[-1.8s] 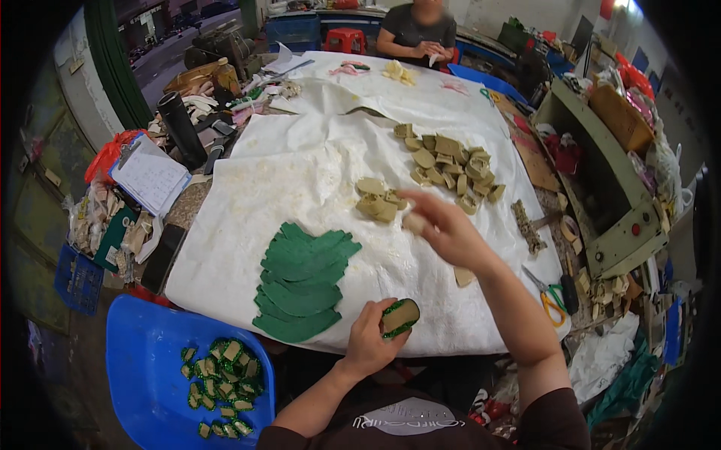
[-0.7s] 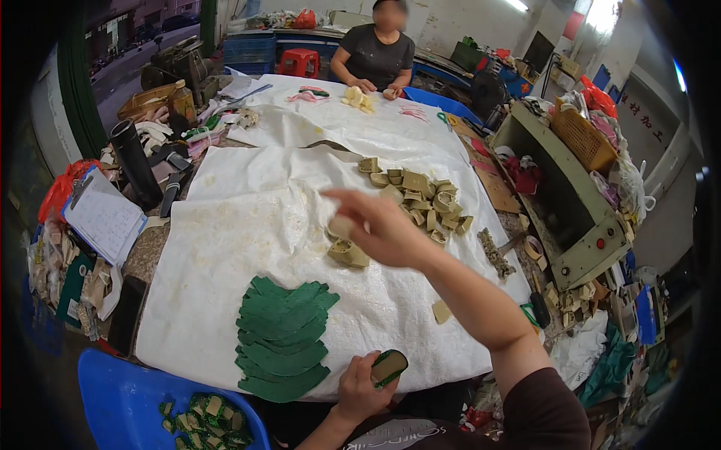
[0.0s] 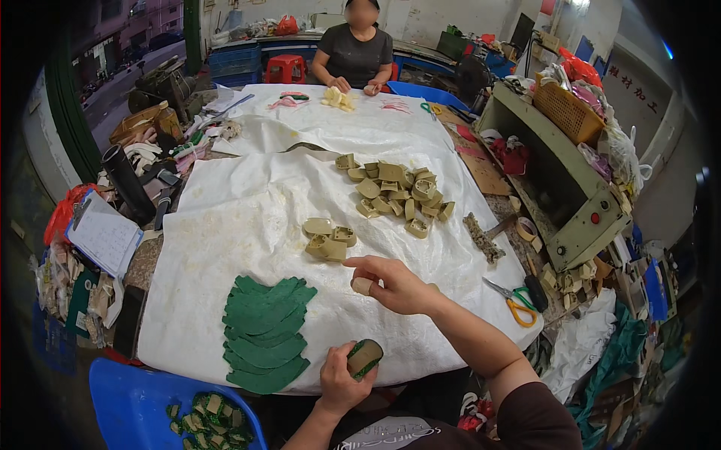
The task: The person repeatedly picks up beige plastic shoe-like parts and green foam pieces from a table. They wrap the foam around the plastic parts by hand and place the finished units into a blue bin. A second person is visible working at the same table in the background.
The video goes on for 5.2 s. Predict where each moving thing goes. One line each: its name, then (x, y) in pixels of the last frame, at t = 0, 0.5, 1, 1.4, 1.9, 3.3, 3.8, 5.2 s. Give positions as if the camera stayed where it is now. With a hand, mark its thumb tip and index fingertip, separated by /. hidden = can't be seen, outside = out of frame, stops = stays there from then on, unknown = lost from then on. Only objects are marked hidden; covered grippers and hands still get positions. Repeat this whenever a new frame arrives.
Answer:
right hand: (362, 285)/(345, 263) (355, 285)/(340, 262) (353, 290)/(338, 268) (352, 292)/(338, 270) (359, 294)/(341, 272) (362, 297)/(342, 278) (367, 301)/(345, 279) (368, 306)/(347, 285)

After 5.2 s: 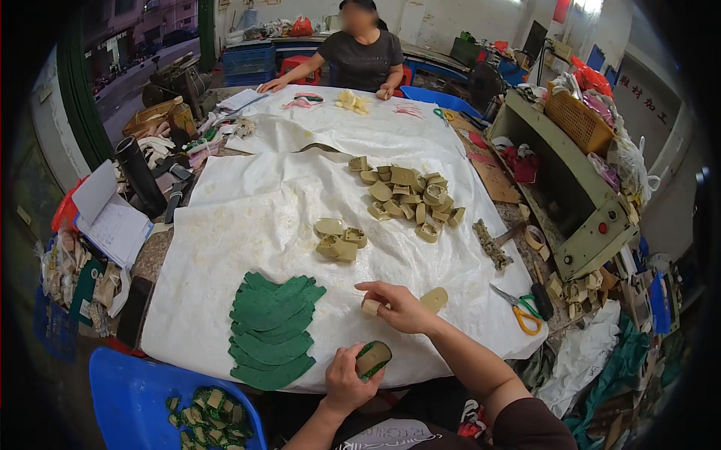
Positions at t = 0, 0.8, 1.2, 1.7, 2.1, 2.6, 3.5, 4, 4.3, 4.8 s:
right hand: (376, 308)/(356, 286) (379, 309)/(359, 289) (382, 311)/(360, 290) (377, 310)/(361, 291) (374, 311)/(362, 292) (377, 310)/(365, 290) (376, 307)/(367, 291) (376, 307)/(368, 289) (377, 306)/(364, 283) (320, 190)/(306, 159)

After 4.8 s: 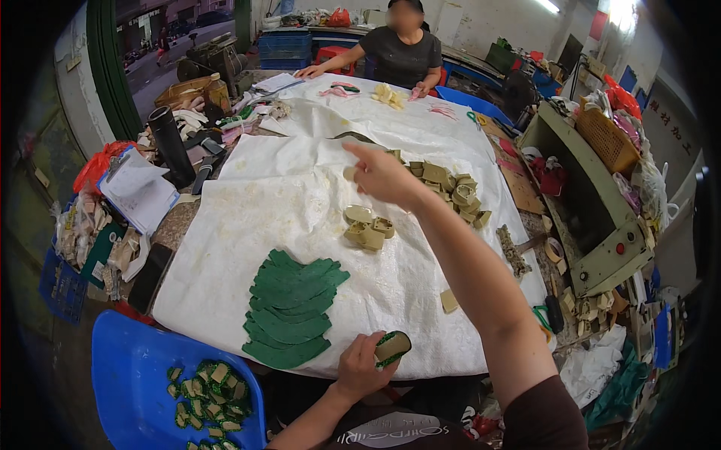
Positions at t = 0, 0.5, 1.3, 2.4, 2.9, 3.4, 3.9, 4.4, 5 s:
shoe heel covered in green glitter: (392, 348) (393, 349) (390, 346) (404, 368) (404, 361) (398, 354) (396, 352) (407, 359) (404, 360)
left hand: (396, 355)/(383, 334) (397, 356)/(383, 334) (392, 357)/(384, 333) (403, 375)/(401, 349) (413, 366)/(396, 350) (406, 352)/(389, 345) (411, 353)/(388, 345) (408, 375)/(404, 350) (405, 371)/(401, 355)
right hand: (356, 175)/(345, 144) (337, 144)/(325, 111) (405, 328)/(400, 328) (416, 347)/(403, 349) (426, 338)/(398, 340) (413, 343)/(392, 330) (401, 352)/(394, 326) (409, 369)/(416, 347) (399, 367)/(409, 352)

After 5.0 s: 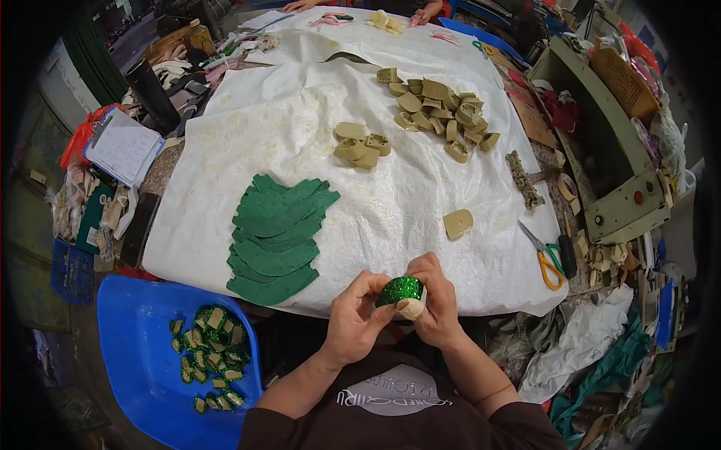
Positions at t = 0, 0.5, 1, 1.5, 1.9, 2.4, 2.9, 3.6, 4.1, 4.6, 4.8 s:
shoe heel covered in green glitter: (400, 292) (389, 287) (387, 288) (384, 290) (376, 290) (367, 293) (197, 327) hidden hidden hidden hidden
curved green foam strip: (275, 261) (275, 261) (275, 261) (275, 261) (275, 261) (275, 261) (275, 261) (275, 261) (273, 255) (330, 249) (342, 270)
left hand: (400, 307)/(396, 287) (388, 301)/(385, 282) (385, 303)/(380, 288) (383, 305)/(375, 291) (374, 305)/(365, 289) (365, 311)/(355, 292) (195, 334)/(185, 324) (226, 300)/(219, 282) (270, 290)/(266, 284) (307, 301)/(305, 280) (341, 276)/(362, 266)
right hand: (394, 302)/(405, 283) (387, 294)/(396, 279) (383, 292)/(396, 280) (390, 291)/(393, 282) (381, 293)/(386, 284) (374, 294)/(374, 285) (362, 272)/(352, 249) (314, 263)/(304, 248) (299, 260)/(285, 254) (377, 263)/(360, 251) (394, 273)/(377, 256)

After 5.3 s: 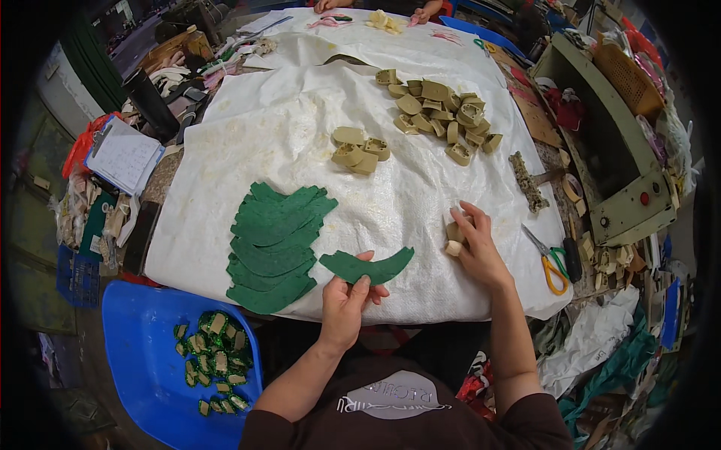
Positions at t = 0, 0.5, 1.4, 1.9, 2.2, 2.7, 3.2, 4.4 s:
curved green foam strip: (367, 269) (365, 273) (370, 286) (385, 278) (372, 293) (385, 283) hidden (406, 301)
beige plastic shoe heel: (456, 231) (474, 253) (399, 303) (396, 295) (388, 296) (392, 288) hidden (405, 310)
left hand: (367, 279)/(368, 256) (347, 271)/(365, 257) (361, 294)/(384, 275) (368, 299)/(375, 275) (361, 299)/(370, 289) (380, 307)/(383, 284) (399, 309)/(387, 303) (394, 321)/(396, 320)
right hand: (457, 244)/(451, 218) (488, 266)/(478, 237) (410, 298)/(411, 291) (404, 302)/(402, 287) (402, 315)/(393, 298) (409, 304)/(400, 287) (406, 320)/(394, 308) (430, 311)/(409, 301)

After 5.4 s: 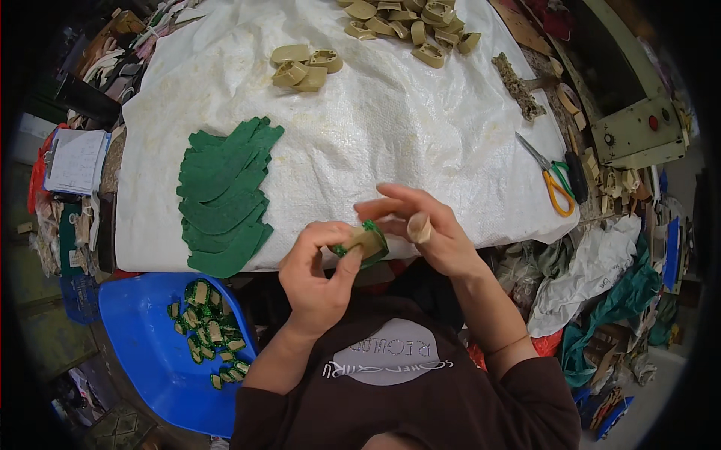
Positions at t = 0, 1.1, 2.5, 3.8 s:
curved green foam strip: (370, 233) (366, 220) (340, 220) (373, 235)
beige plastic shoe heel: (366, 244) (384, 230) (351, 243) (377, 252)
left hand: (358, 246)/(347, 241) (349, 278)/(339, 202) (327, 244)/(325, 191) (381, 264)/(359, 233)
right hand: (398, 221)/(376, 191) (392, 252)/(397, 185) (366, 244)/(347, 209) (387, 213)/(372, 224)

